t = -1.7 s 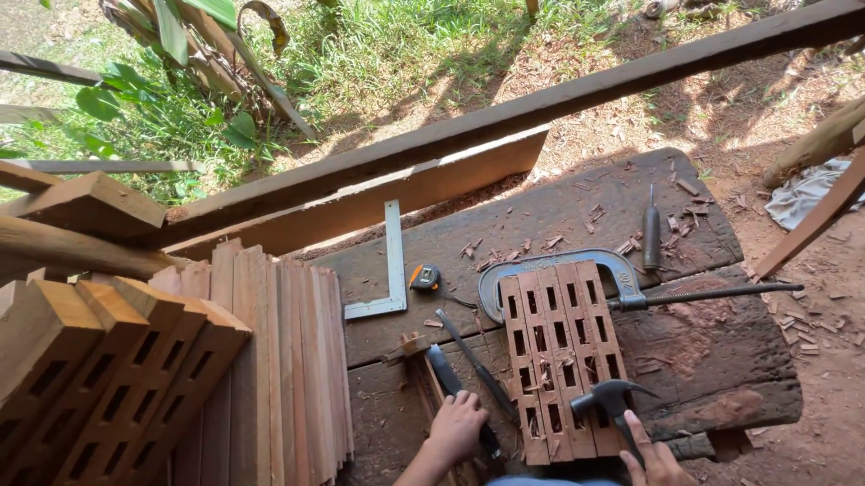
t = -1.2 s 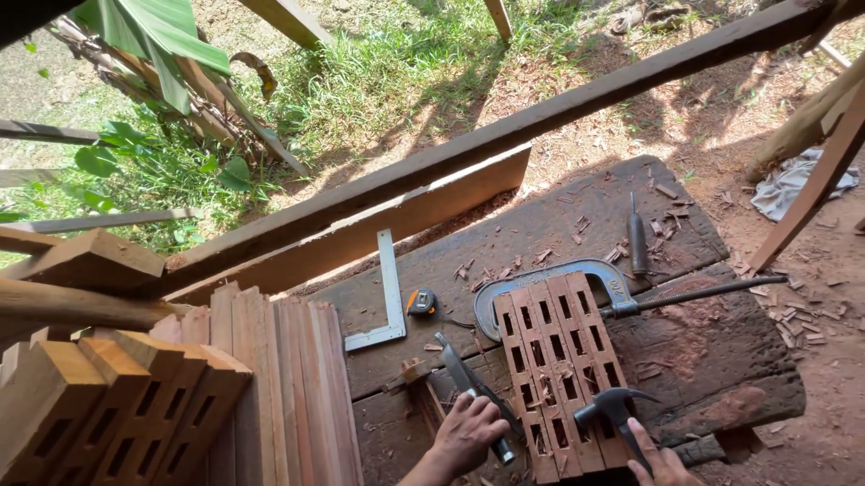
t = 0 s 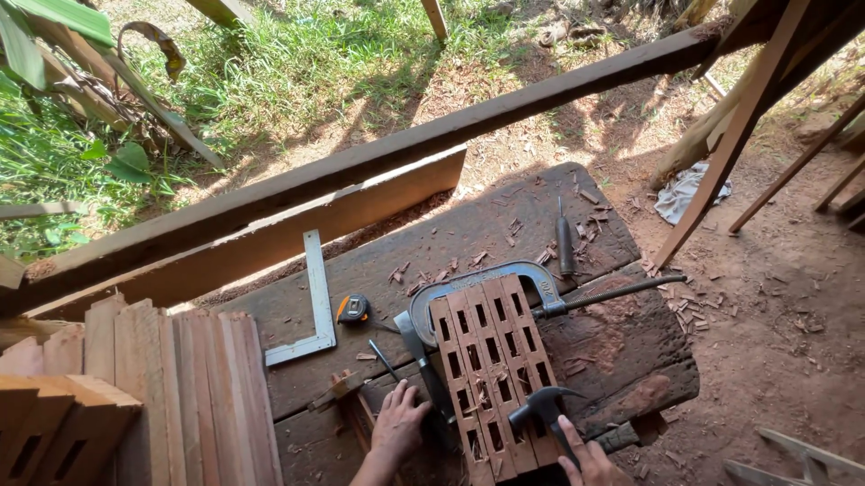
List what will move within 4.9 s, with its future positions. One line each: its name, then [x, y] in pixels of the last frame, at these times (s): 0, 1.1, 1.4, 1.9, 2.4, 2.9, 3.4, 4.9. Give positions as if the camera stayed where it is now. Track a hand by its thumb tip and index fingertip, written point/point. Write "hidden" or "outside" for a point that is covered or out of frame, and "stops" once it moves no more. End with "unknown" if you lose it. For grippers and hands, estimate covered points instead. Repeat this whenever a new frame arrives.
wide chisel with metal-ringed handle: [427, 370] [427, 370] [419, 361] [405, 378] [486, 332] [495, 348] [496, 346] [500, 336]
left hand: [416, 421]/[427, 403] [417, 404]/[424, 389] [432, 391]/[435, 385] [431, 370]/[400, 354] [522, 328]/[512, 324] [528, 340]/[524, 344] [527, 340]/[523, 345] [531, 327]/[524, 335]

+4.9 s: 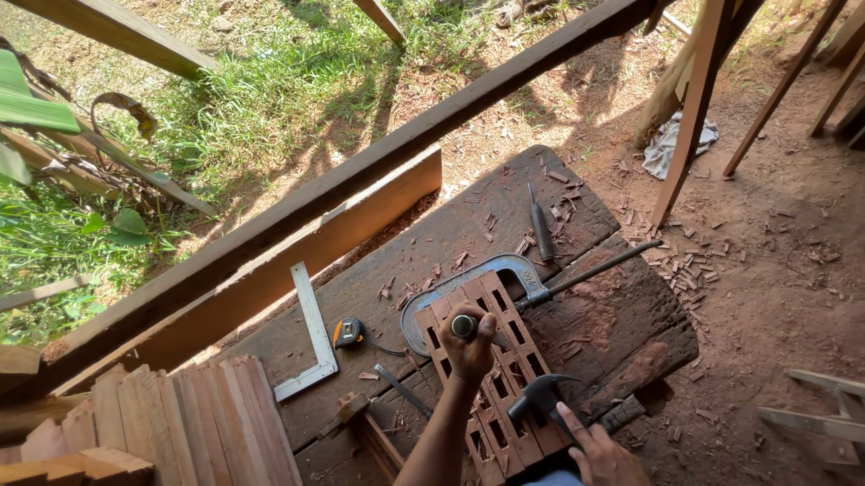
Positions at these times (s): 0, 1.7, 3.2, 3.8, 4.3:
black claw hammer: [549, 406] [543, 308] [561, 383] [543, 391] [541, 391]
wide chisel with metal-ringed handle: [466, 329] hidden [471, 379] [449, 337] [463, 335]
left hand: [491, 316]/[489, 324] [504, 308]/[504, 305] [495, 385]/[484, 384] [468, 324]/[461, 312] [479, 322]/[481, 326]
right hand: [577, 451]/[566, 407] [571, 387]/[571, 327] [579, 431]/[579, 389] [568, 435]/[566, 393] [564, 437]/[562, 395]

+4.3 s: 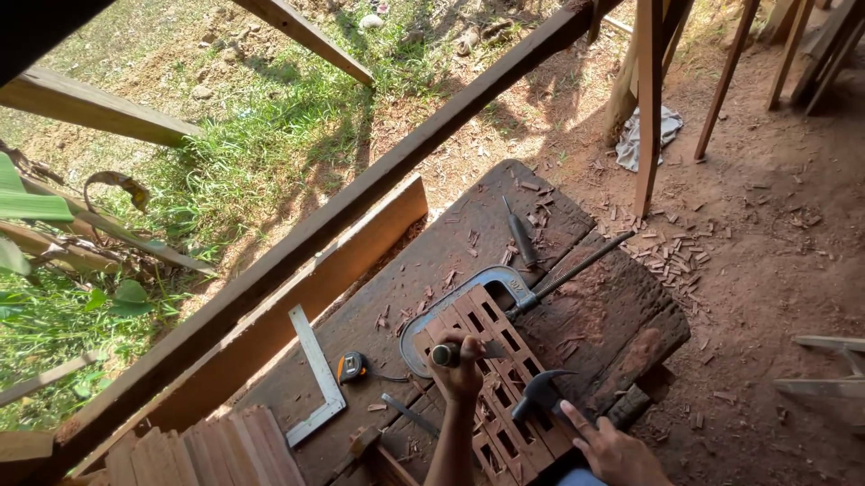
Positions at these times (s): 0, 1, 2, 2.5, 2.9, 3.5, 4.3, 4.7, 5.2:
black claw hammer: [550, 401] [550, 402] [696, 331] [511, 328] [503, 352] [567, 412] [556, 411] [557, 410] [622, 325]
wide chisel with metal-ringed handle: [457, 354] [460, 339] [470, 338] [462, 337] [456, 337] [447, 336] [440, 334] [440, 335] [455, 350]
left hand: [471, 339]/[474, 343] [467, 318]/[471, 324] [491, 321]/[486, 334] [494, 321]/[488, 331] [492, 328]/[493, 334] [449, 317]/[447, 320] [459, 314]/[458, 326] [461, 317]/[461, 328] [475, 333]/[474, 345]
right hand: [579, 445]/[571, 402] [582, 446]/[572, 403] [666, 380]/[658, 336] [560, 413]/[546, 354] [548, 411]/[534, 353] [601, 464]/[590, 427] [591, 465]/[581, 423] [592, 467]/[582, 424] [606, 410]/[607, 357]

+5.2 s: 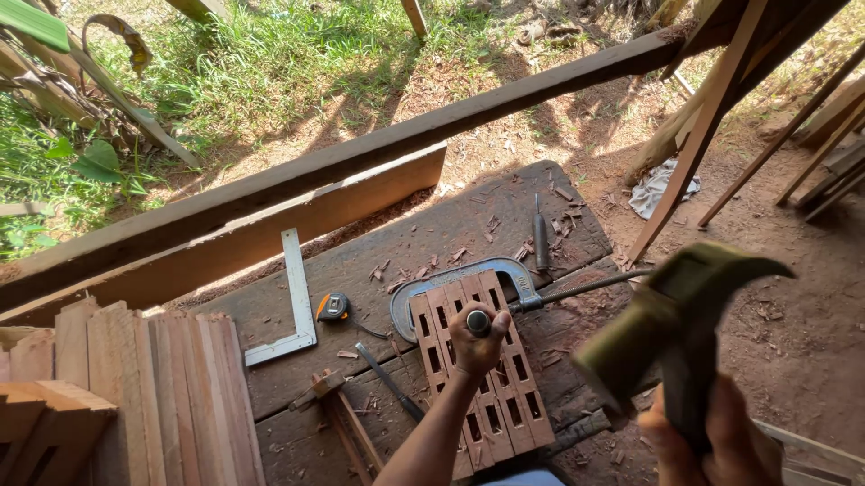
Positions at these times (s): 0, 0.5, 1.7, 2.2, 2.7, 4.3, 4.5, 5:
black claw hammer: [689, 351] [550, 351] [616, 383] [641, 376] [526, 338] [518, 410] stops
wide chisel with metal-ringed handle: [477, 324] [476, 334] [501, 330] [503, 322] hidden [365, 339] [393, 323] [402, 380]
left hand: [505, 314]/[496, 325] [509, 323]/[502, 334] [501, 314]/[495, 325] [510, 308]/[502, 319] [517, 314]/[512, 315] [404, 316]/[391, 309] [418, 336]/[421, 330] [411, 406]/[415, 409]
right hand: [644, 424]/[662, 376] [585, 449]/[587, 399] [617, 458]/[648, 401] [632, 454]/[676, 394] [553, 398]/[552, 349] [535, 460]/[532, 424] [543, 456]/[537, 419] [539, 460]/[535, 426]

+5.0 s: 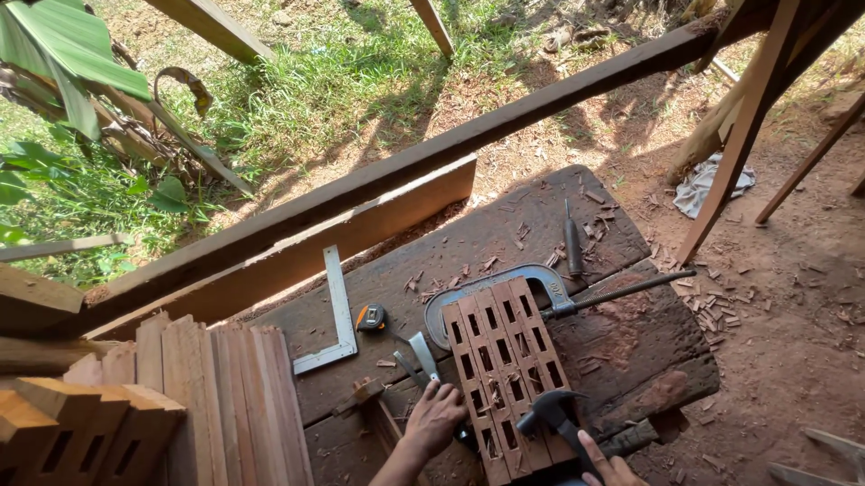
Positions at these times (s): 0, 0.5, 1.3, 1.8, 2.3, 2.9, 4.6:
black claw hammer: [561, 423] [561, 421] [568, 423] [579, 424] [582, 424] [582, 424] [565, 337]
narrow chisel with dark handle: [412, 374] [418, 406] [399, 364] [425, 337] [446, 312] [417, 323] hidden
left hand: [449, 414]/[453, 417] [443, 435]/[445, 423] [472, 346]/[465, 347] [497, 326]/[502, 329] [503, 307]/[505, 287] [502, 316]/[496, 326] [544, 320]/[542, 311]
right hand: [584, 472]/[579, 437] [585, 470]/[578, 434] [587, 473]/[583, 433] [598, 475]/[593, 433] [601, 478]/[597, 433] [601, 478]/[598, 433] [607, 402]/[595, 349]

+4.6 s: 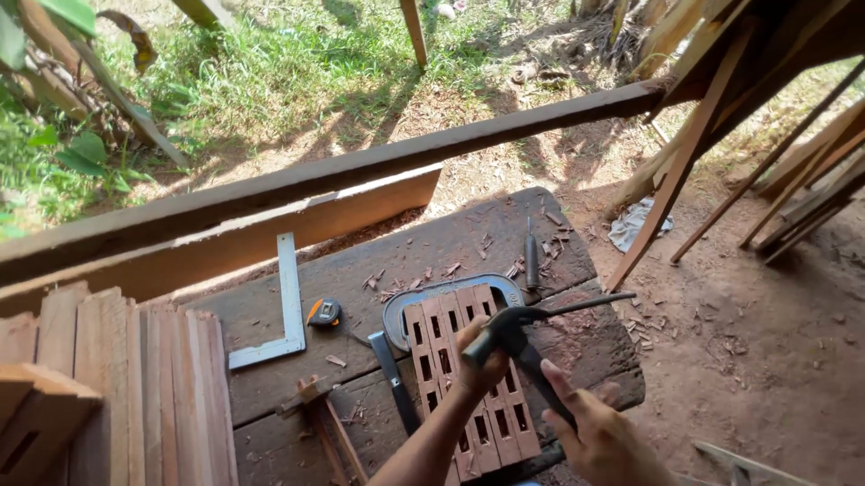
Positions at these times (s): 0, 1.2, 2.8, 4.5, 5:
black claw hammer: [526, 355] [513, 430] [626, 400] [502, 441] [501, 436]
narrow chisel with dark handle: hidden [451, 317] [481, 331] [477, 319] [454, 247]
left hand: [510, 336]/[509, 328] [472, 301]/[466, 310] [506, 317]/[493, 322] [500, 309]/[492, 318] [472, 232]/[464, 245]
right hand: [559, 420]/[553, 369] outside/[520, 452] [609, 447]/[608, 410] outside/[521, 458] outside/[516, 449]

